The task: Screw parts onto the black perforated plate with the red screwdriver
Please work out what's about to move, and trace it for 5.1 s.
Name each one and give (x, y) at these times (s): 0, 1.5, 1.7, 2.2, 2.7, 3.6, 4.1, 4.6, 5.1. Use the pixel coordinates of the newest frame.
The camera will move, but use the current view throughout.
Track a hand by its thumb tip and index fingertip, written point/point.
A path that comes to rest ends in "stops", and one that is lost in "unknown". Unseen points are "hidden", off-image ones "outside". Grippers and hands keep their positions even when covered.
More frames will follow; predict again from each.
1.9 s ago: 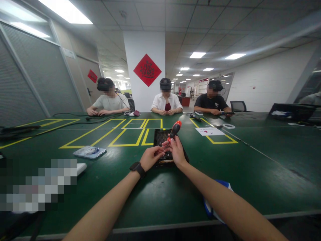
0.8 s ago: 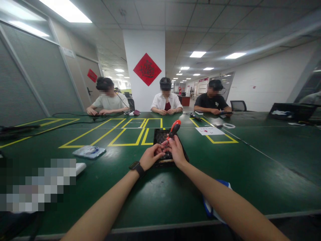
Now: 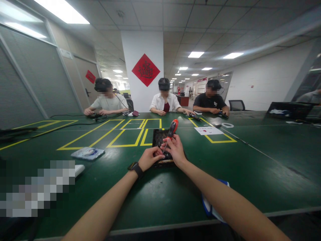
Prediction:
red and black screwdriver: (171, 133) (172, 134) (172, 134) (171, 133) (170, 132) (180, 135) (174, 138) (175, 137) (178, 137)
left hand: (165, 156)/(162, 156) (165, 157)/(161, 156) (163, 154)/(161, 156) (163, 153)/(162, 154) (164, 156)/(161, 155) (154, 151)/(154, 146) (153, 152)/(156, 146) (153, 152)/(156, 146) (152, 151)/(153, 146)
right hand: (169, 139)/(170, 137) (170, 139)/(168, 137) (171, 138)/(167, 136) (170, 139)/(169, 136) (168, 140)/(168, 137) (176, 137)/(177, 134) (172, 140)/(173, 137) (174, 137)/(175, 136) (178, 134)/(179, 136)

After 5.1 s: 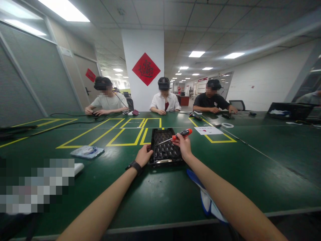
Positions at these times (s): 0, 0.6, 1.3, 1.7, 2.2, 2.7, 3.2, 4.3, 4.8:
left hand: (152, 151)/(153, 145) (156, 149)/(155, 147) (156, 150)/(154, 151) (157, 150)/(155, 149) (157, 150)/(156, 150) (155, 149)/(154, 149) (156, 150)/(156, 149) (156, 146)/(157, 147) (163, 150)/(167, 155)

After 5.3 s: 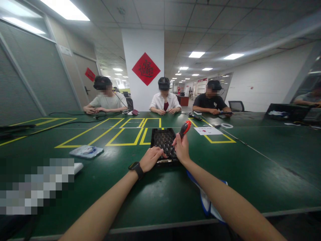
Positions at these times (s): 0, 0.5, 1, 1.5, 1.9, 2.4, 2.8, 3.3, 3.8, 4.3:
red and black screwdriver: (185, 134) (188, 135) (188, 138) (177, 131) (177, 132) (174, 131) (175, 132) (176, 132) stops
left hand: (162, 150)/(167, 157) (156, 146)/(159, 146) (152, 149)/(153, 143) (171, 149)/(170, 151) stops

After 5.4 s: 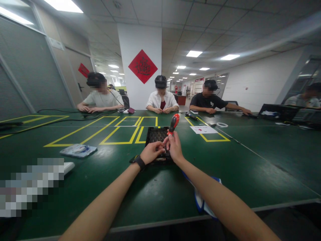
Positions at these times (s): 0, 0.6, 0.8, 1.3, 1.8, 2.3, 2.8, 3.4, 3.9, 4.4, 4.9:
red and black screwdriver: (171, 129) (179, 130) (175, 135) (174, 136) (179, 136) (179, 137) (180, 137) (177, 136) (181, 137) (177, 134) (178, 134)
left hand: (165, 151)/(165, 150) (157, 141)/(158, 139) (153, 138)/(153, 139) (154, 139)/(154, 139) (159, 145)/(157, 141) (159, 147)/(160, 141) (159, 148)/(163, 140) (158, 149)/(163, 142) (158, 147)/(160, 141) (155, 148)/(161, 141) (159, 149)/(163, 144)
right hand: (171, 135)/(168, 133) (175, 131)/(176, 129) (172, 136)/(173, 133) (171, 137)/(171, 134) (177, 133)/(177, 135) (178, 133)/(177, 136) (178, 134)/(179, 137) (171, 135)/(171, 136) (179, 132)/(179, 135) (170, 134)/(171, 133) (171, 134)/(172, 134)

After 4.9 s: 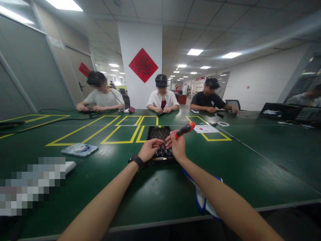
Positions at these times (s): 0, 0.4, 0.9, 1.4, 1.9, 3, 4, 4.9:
red and black screwdriver: (180, 133) (180, 132) (176, 133) (175, 134) (179, 133) hidden (173, 129) (173, 127)
left hand: (160, 148)/(164, 143) (162, 141)/(164, 150) (164, 143)/(165, 154) (165, 144)/(165, 155) (165, 145)/(166, 154) (168, 153)/(166, 152) (169, 153)/(167, 152) (168, 149)/(167, 150)

